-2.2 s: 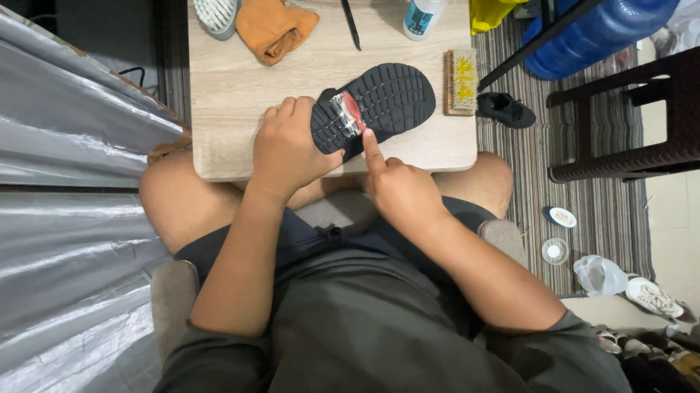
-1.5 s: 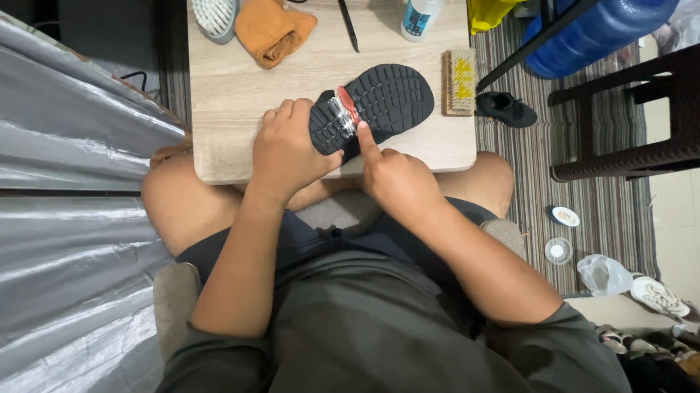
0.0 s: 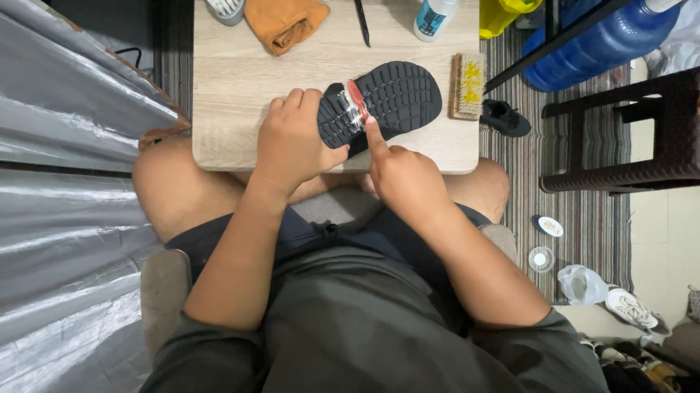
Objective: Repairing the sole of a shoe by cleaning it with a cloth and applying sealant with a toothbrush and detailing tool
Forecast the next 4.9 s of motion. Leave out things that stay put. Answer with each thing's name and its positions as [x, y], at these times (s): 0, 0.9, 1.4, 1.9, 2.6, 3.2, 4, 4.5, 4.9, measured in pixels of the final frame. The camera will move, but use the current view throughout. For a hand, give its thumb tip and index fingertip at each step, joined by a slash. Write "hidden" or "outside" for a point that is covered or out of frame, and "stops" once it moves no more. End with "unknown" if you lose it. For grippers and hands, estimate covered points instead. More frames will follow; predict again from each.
red toothbrush: [367, 118] [382, 134] [377, 114] [377, 119] [376, 117] [383, 110] [382, 110] [379, 108] [387, 126]
left hand: [350, 149]/[319, 104] [356, 144]/[329, 93] [355, 141]/[332, 90] [356, 139]/[333, 89] [355, 129]/[333, 88] [356, 138]/[334, 89] stops
right hand: [377, 162]/[372, 121] [388, 181]/[388, 137] [375, 168]/[383, 116] [371, 170]/[381, 121] [375, 166]/[381, 122] [374, 176]/[390, 113] [364, 178]/[387, 110] [369, 172]/[383, 109] [382, 176]/[391, 130]

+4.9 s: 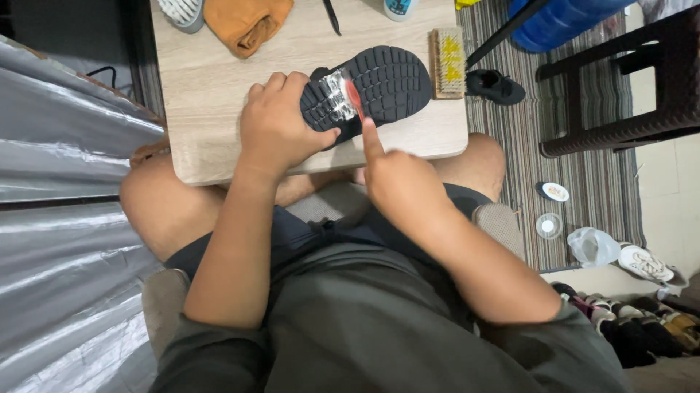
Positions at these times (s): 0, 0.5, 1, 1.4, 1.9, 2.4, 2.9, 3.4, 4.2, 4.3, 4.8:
red toothbrush: [365, 119] [351, 92] [372, 139] [349, 87] [369, 128] [360, 107] [359, 107] [372, 145] [370, 142] [370, 142] [353, 97]
right hand: [368, 172]/[371, 122] [358, 143]/[357, 95] [380, 185]/[378, 142] [358, 133]/[355, 91] [372, 175]/[374, 129] [365, 160]/[365, 111] [363, 152]/[363, 109] [380, 189]/[379, 146] [377, 189]/[377, 144] [376, 191]/[375, 146] [361, 165]/[362, 102]

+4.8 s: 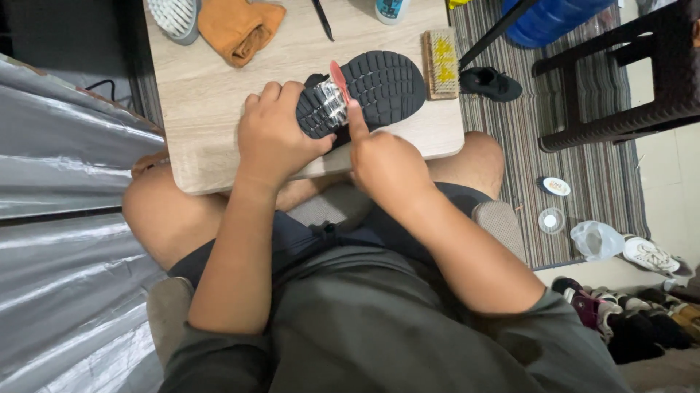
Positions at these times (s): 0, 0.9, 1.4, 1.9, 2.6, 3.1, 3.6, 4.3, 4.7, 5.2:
red toothbrush: [349, 100] [352, 111] [346, 101] [376, 139] [421, 126] [419, 125] [413, 108] [391, 113] [425, 94] [377, 61]
right hand: [359, 168]/[358, 104] [362, 162]/[358, 115] [355, 146]/[351, 103] [387, 186]/[379, 146] [430, 156]/[429, 130] [428, 155]/[429, 128] [429, 140]/[426, 119] [411, 147]/[403, 126] [443, 118]/[442, 110] [398, 89]/[395, 72]

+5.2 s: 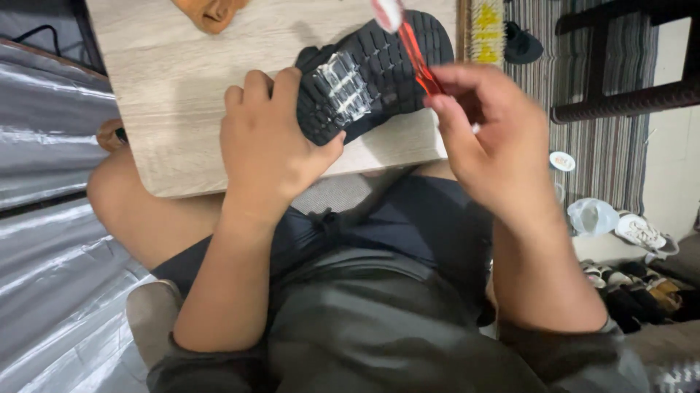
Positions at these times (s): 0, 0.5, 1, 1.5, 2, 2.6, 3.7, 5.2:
black sandal: [372, 76] [366, 85] [355, 94] [365, 82] [358, 92] [377, 80] stops
red toothbrush: [423, 74] [289, 10] [264, 38] [277, 33] stops
thin black detailing tool: hidden hidden hidden hidden hidden [517, 106] [472, 131] [469, 128]
left hand: [338, 139]/[294, 80] [335, 140]/[295, 82] [334, 140]/[292, 82] [337, 138]/[293, 81] [336, 141]/[292, 83] [352, 147]/[298, 100] stops
right hand: [438, 98]/[435, 73] [304, 10]/outside [290, 39]/[279, 42] unknown

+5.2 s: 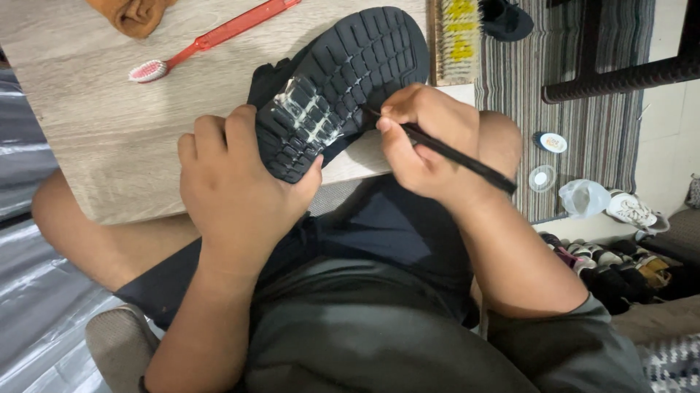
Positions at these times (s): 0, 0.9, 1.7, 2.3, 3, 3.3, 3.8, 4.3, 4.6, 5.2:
thin black detailing tool: [440, 147] [457, 123] [451, 122] [457, 113] [453, 118] [453, 116] [452, 119] [448, 127] [463, 110] [456, 114]
right hand: [385, 116]/[392, 126] [395, 103]/[403, 116] [388, 107]/[397, 122] [393, 102]/[403, 111] [390, 103]/[397, 116] [390, 102]/[398, 115] [391, 104]/[400, 113] [391, 105]/[398, 119] [403, 96]/[414, 107] [394, 100]/[404, 111]

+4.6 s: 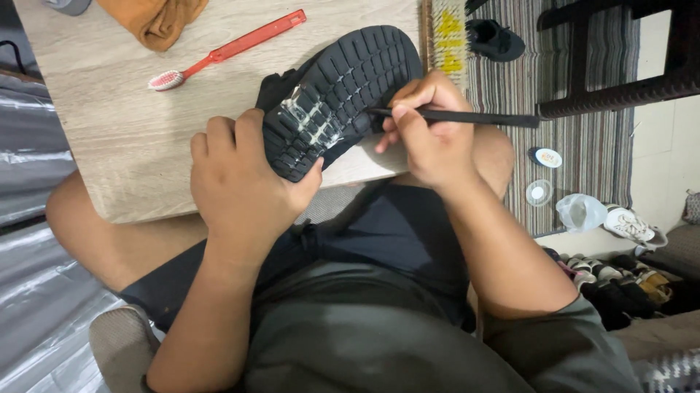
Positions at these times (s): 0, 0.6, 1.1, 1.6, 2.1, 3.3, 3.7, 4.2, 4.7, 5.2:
thin black detailing tool: [453, 116] [447, 120] [449, 128] [450, 123] [452, 125] [442, 131] [440, 131] [436, 141] [442, 133] [445, 130]
right hand: [399, 103]/[408, 113] [390, 107]/[399, 117] [391, 106]/[397, 121] [395, 102]/[402, 117] [396, 106]/[404, 116] [391, 109]/[399, 119] [390, 110]/[399, 120] [388, 111]/[397, 126] [389, 110]/[398, 122] [394, 107]/[402, 118]

